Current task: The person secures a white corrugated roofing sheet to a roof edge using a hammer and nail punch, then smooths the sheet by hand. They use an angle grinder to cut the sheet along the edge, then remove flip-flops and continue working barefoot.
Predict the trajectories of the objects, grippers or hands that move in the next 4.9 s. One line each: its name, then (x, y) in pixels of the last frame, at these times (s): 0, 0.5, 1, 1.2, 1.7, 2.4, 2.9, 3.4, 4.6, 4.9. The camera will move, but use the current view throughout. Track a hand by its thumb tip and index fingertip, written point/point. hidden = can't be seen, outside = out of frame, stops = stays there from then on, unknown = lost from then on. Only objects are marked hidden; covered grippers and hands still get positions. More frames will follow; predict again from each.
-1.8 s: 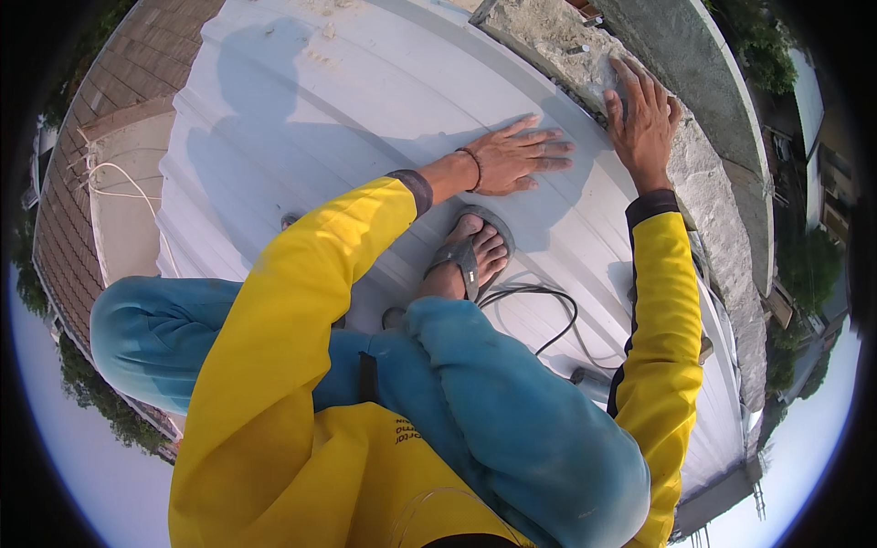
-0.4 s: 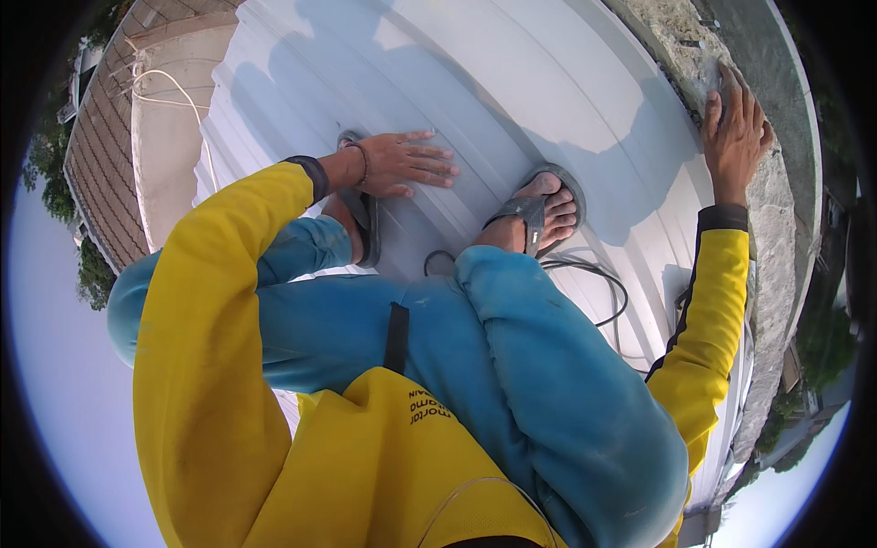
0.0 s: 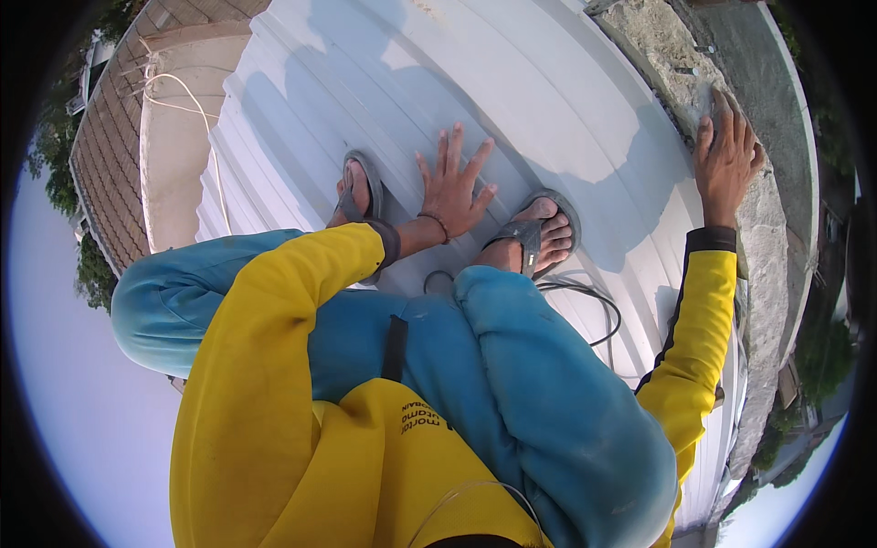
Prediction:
left hand: (482, 182)/(470, 135) outside (441, 67)/(450, 38) (528, 104)/(542, 63) outside outside outside outside outside outside
right hand: (706, 118)/(717, 92) (703, 117)/(717, 91) (700, 120)/(720, 95) (686, 124)/(733, 91) (691, 160)/(737, 111) (701, 165)/(740, 117) (523, 82)/(544, 48) (504, 80)/(526, 55) (518, 68)/(537, 59) (521, 72)/(539, 66)

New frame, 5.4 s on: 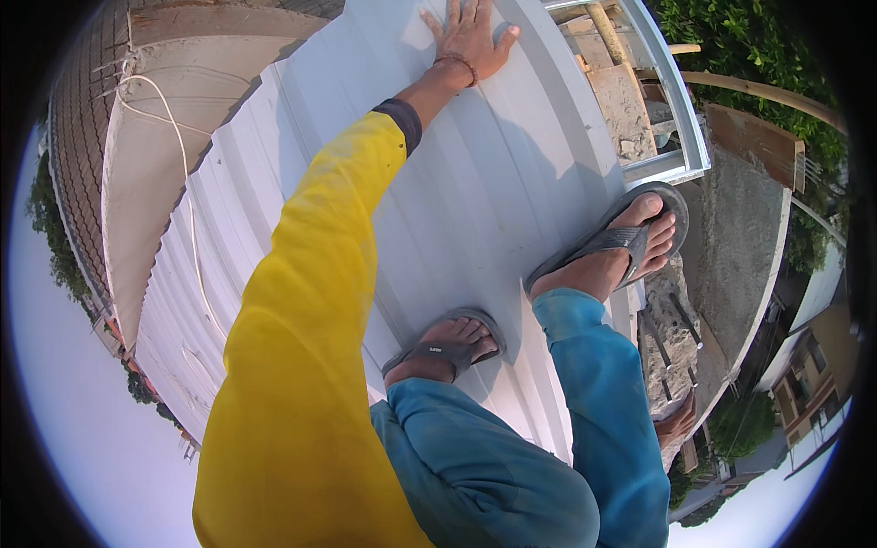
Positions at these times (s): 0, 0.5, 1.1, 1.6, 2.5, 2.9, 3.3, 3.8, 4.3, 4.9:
left hand: (508, 45)/(482, 3) (424, 212)/(419, 174) (326, 42)/(310, 34) (405, 181)/(380, 162) (394, 1)/outside (522, 202)/(563, 175) (557, 177)/(600, 164) (650, 107)/(658, 71) (695, 333)/(704, 311) (709, 431)/(726, 405)
right hand: (557, 258)/(582, 245) (556, 270)/(584, 255) (557, 277)/(586, 253) (555, 287)/(585, 257) (612, 329)/(658, 294) (636, 365)/(687, 344) (643, 392)/(692, 379) (643, 390)/(691, 378) (644, 380)/(691, 374) (535, 486)/(522, 498)

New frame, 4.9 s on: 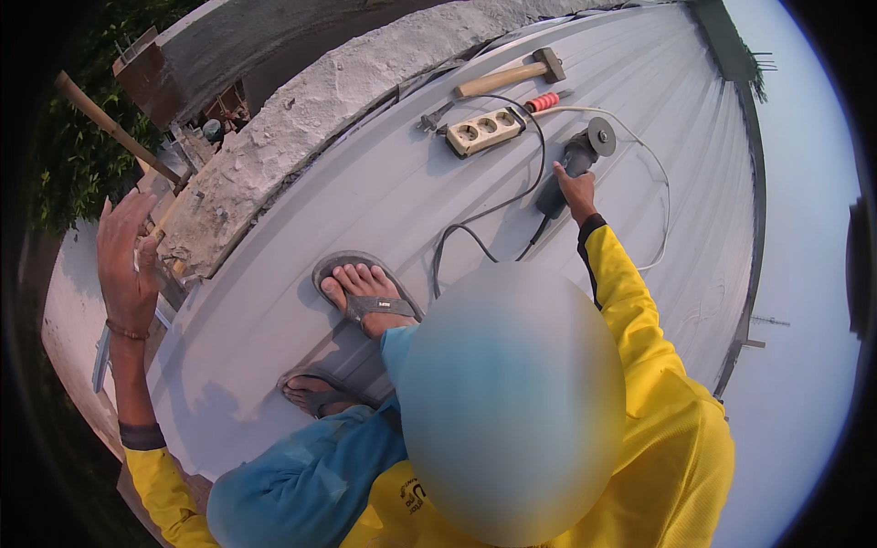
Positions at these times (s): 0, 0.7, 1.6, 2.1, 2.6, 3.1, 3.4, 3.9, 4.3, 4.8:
angle grinder: (575, 162) (483, 145) (345, 204) (355, 204) (353, 203) (356, 202) (340, 197) (332, 194) (345, 200) (357, 180)
black power plug with cord: (433, 118) (433, 118) (459, 84) (473, 130) (497, 122) (495, 130) (478, 129) (487, 129) stops
left hand: (150, 235)/(148, 198) (504, 167)/(478, 152) (372, 194)/(366, 181) (375, 196)/(369, 182) (373, 195)/(367, 182) (379, 183)/(379, 178) (361, 175)/(365, 164) (352, 165)/(360, 142) (386, 192)/(384, 166) (434, 230)/(373, 189)
right hand: (557, 168)/(587, 174) (481, 190)/(496, 149) (482, 92)/(480, 85) (479, 119)/(482, 115) (499, 112)/(501, 110) (498, 130)/(498, 123) (463, 154)/(457, 129) (364, 223)/(366, 197) (374, 231)/(365, 210) (354, 190)/(348, 167)

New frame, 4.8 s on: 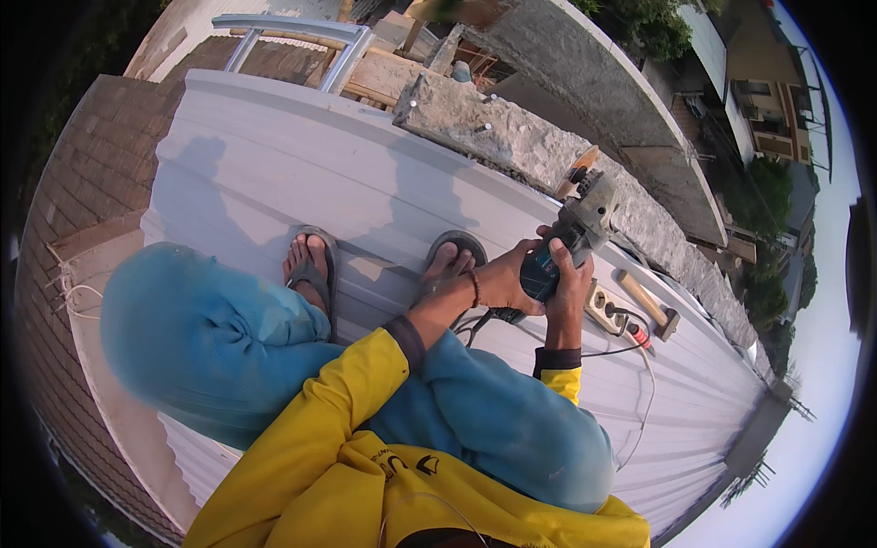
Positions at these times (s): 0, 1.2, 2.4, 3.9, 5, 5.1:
angle grinder: (565, 241) (560, 231) (480, 196) (469, 185) stops
left hand: (539, 315)/(537, 250) (547, 316)/(535, 257) (519, 281)/(511, 247) (510, 265)/(501, 241) stops
right hand: (556, 241)/(557, 225) (558, 231)/(553, 231) (467, 227)/(487, 203) (457, 217)/(480, 200) stops

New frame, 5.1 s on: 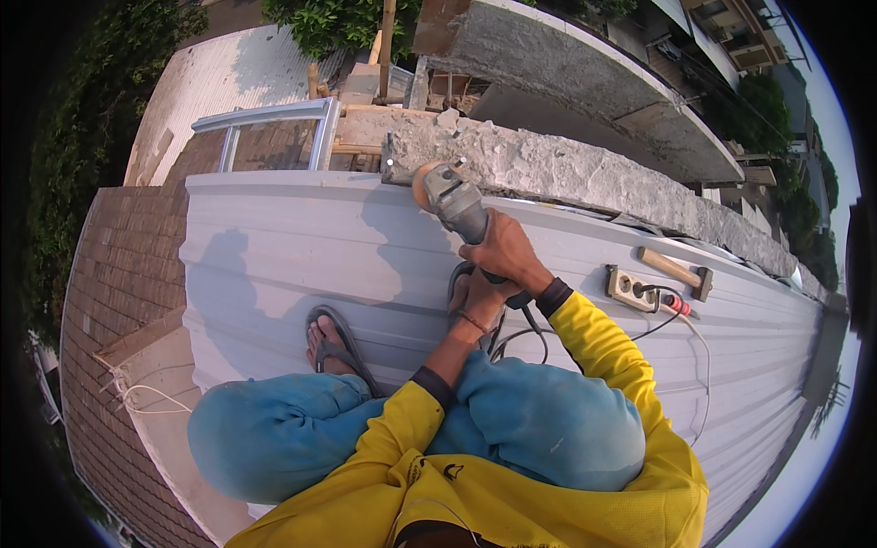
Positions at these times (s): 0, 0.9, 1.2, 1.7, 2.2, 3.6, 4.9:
angle grinder: (465, 218) (464, 216) (463, 215) (469, 217) (475, 214) (482, 207) (494, 200)
left hand: (526, 286)/(509, 256) (523, 279)/(510, 255) (522, 279)/(511, 253) (526, 282)/(517, 258) (536, 281)/(522, 255) (541, 277)/(529, 249) (550, 273)/(538, 248)
right hand: (464, 250)/(484, 226) (461, 246)/(481, 223) (461, 246)/(481, 224) (468, 250)/(487, 227) (473, 247)/(489, 221) (480, 242)/(493, 221) (491, 237)/(507, 218)

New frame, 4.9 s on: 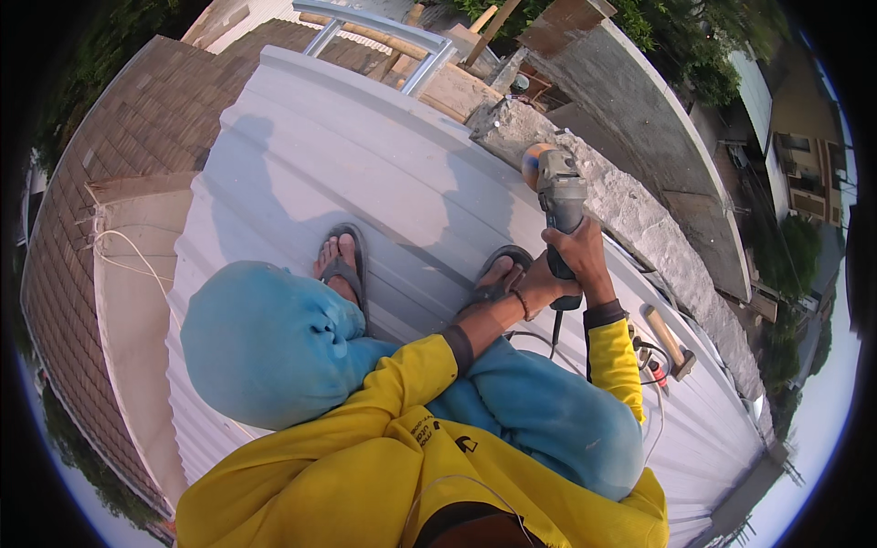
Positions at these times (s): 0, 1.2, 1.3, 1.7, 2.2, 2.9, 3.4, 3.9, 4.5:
angle grinder: (563, 205) (568, 199) (560, 192) (539, 180) (540, 176) (557, 178) stops
left hand: (582, 291)/(579, 265) (594, 290)/(575, 248) (588, 282)/(567, 240) (559, 258)/(551, 233) (564, 257)/(550, 228) (583, 264)/(568, 230) stops
right hand: (547, 235)/(565, 226) (556, 226)/(572, 217) (548, 220)/(564, 212) (526, 202)/(542, 202) (526, 201)/(544, 199) (542, 202)/(555, 205) stops

